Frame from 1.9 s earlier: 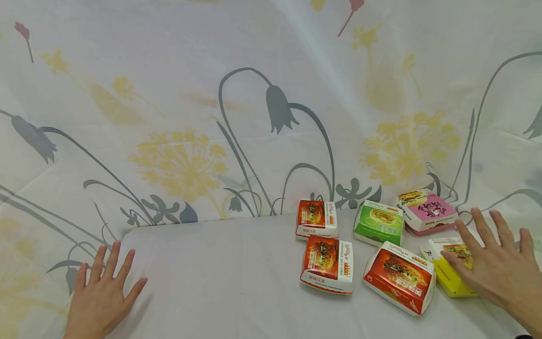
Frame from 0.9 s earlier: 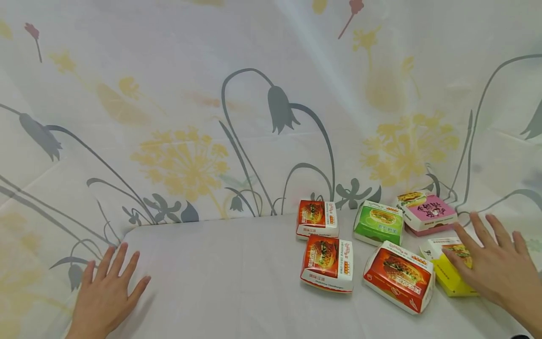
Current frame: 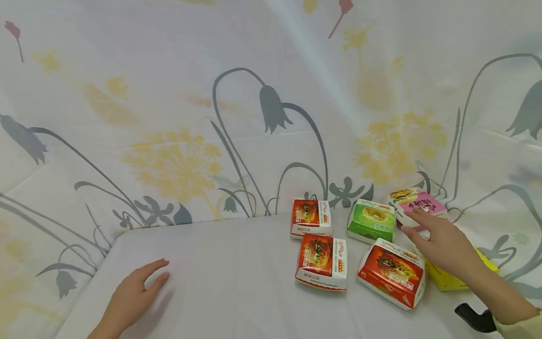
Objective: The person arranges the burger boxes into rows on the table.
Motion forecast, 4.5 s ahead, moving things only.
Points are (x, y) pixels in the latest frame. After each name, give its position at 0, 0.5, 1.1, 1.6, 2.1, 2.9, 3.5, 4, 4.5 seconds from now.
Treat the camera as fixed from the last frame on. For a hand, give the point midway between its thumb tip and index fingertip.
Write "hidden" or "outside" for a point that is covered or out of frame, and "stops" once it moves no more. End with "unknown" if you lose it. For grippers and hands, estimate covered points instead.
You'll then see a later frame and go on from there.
red and white burger box: (311, 218) (311, 218) (311, 218) (311, 218) (311, 218) (302, 220) (291, 223) (274, 228) (261, 232)
left hand: (174, 267) (192, 264) (206, 262) (216, 260) (222, 260) (228, 258) (244, 246) (249, 239) (246, 233)
right hand: (404, 219) (366, 206) (339, 202) (324, 206) (321, 209) (312, 209) (300, 211) (284, 216) (270, 220)

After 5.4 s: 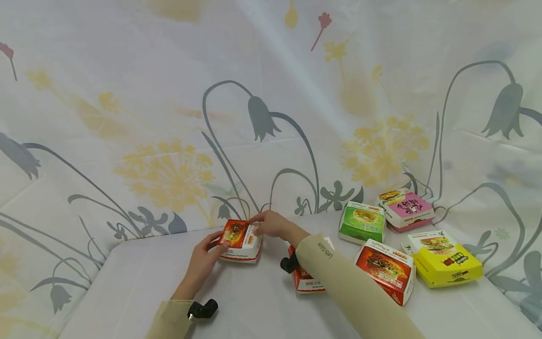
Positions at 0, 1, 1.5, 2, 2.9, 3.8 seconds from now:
red and white burger box: (240, 240) (228, 241) stops
left hand: (229, 236) (213, 236) (213, 235) (214, 235) (218, 241) (218, 239)
right hand: (253, 228) (244, 233) (245, 234) (247, 238) (243, 243) (238, 240)

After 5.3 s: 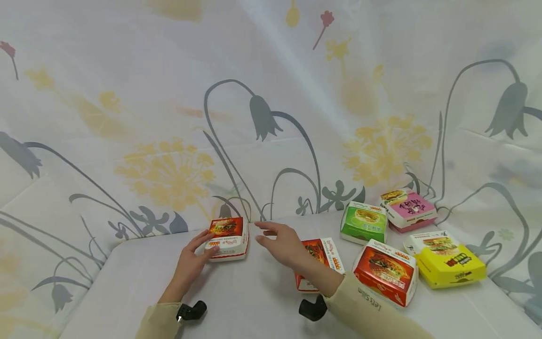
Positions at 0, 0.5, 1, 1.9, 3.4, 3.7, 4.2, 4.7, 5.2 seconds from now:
red and white burger box: (318, 265) (318, 265) (318, 265) (318, 265) (276, 280) (263, 284) (247, 288) (235, 288) (232, 288)
left hand: (220, 239) (219, 239) (219, 239) (219, 239) (220, 239) (220, 239) (220, 238) (220, 238) (209, 244)
right hand: (258, 229) (304, 222) (320, 237) (321, 245) (282, 259) (270, 263) (256, 266) (245, 266) (241, 266)

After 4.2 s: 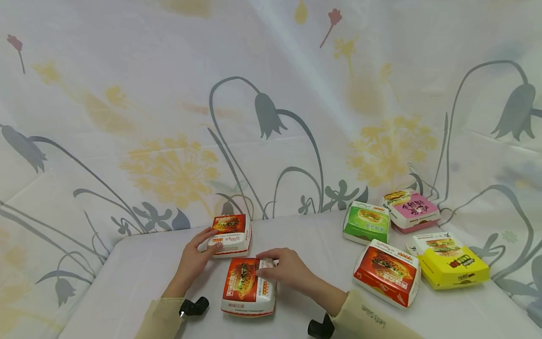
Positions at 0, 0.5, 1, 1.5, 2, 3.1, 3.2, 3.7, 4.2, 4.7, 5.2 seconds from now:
red and white burger box: (250, 286) (237, 286) (234, 285) (232, 285) (231, 284) (230, 286) (230, 286) (231, 286) (230, 286) (227, 285) (224, 284)
left hand: (223, 236) (222, 236) (211, 241) (213, 266) (218, 270) (222, 270) (223, 270) (225, 270) (224, 268) (221, 270) (220, 273)
right hand: (259, 264) (247, 264) (244, 264) (243, 264) (243, 264) (244, 271) (243, 271) (244, 268) (243, 271) (240, 270) (239, 275)

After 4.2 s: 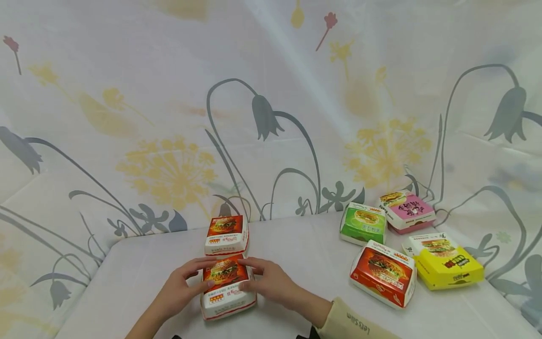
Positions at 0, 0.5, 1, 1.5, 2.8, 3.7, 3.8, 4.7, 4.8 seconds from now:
right hand: (240, 272) (237, 271) (236, 277) (235, 277) (283, 243) (360, 198) (366, 198) (375, 211) (374, 212)

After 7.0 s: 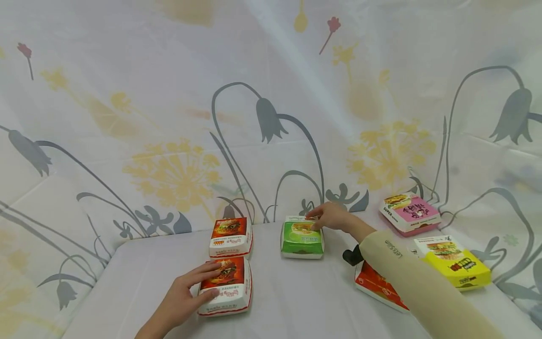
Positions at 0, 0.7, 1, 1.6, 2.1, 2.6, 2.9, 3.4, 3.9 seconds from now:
green burger box: (302, 237) (290, 238) stops
left hand: (224, 278) (225, 279) (226, 277) (234, 246) (263, 227) (279, 233) stops
right hand: (310, 223) (298, 220) (300, 219) (301, 220) (300, 220) (301, 220) (300, 221) (301, 222) (301, 228)

